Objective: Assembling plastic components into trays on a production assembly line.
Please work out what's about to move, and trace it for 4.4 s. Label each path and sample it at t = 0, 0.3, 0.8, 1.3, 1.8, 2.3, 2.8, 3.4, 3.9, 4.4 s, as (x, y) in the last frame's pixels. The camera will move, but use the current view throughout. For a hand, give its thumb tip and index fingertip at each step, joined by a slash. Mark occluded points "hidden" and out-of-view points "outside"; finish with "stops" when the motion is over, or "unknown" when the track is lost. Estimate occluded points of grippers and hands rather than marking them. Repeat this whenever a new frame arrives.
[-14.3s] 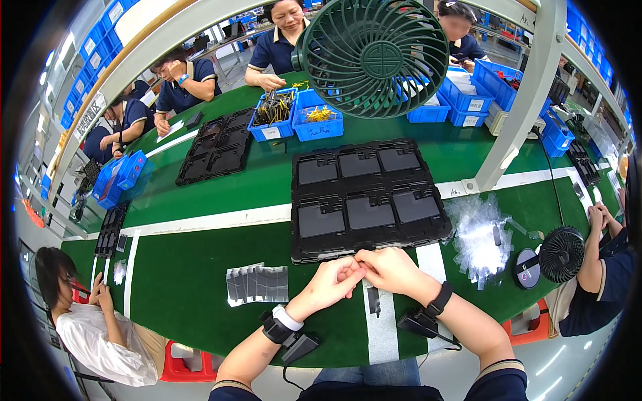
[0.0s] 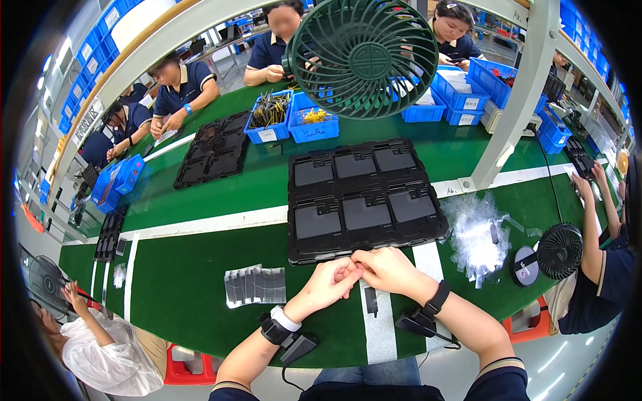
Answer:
left hand: (362, 271)/(357, 278) (366, 286)/(360, 284) (456, 399)/(460, 395) outside outside outside outside (364, 260)/(365, 253) (369, 262)/(373, 252) (370, 262)/(374, 251)

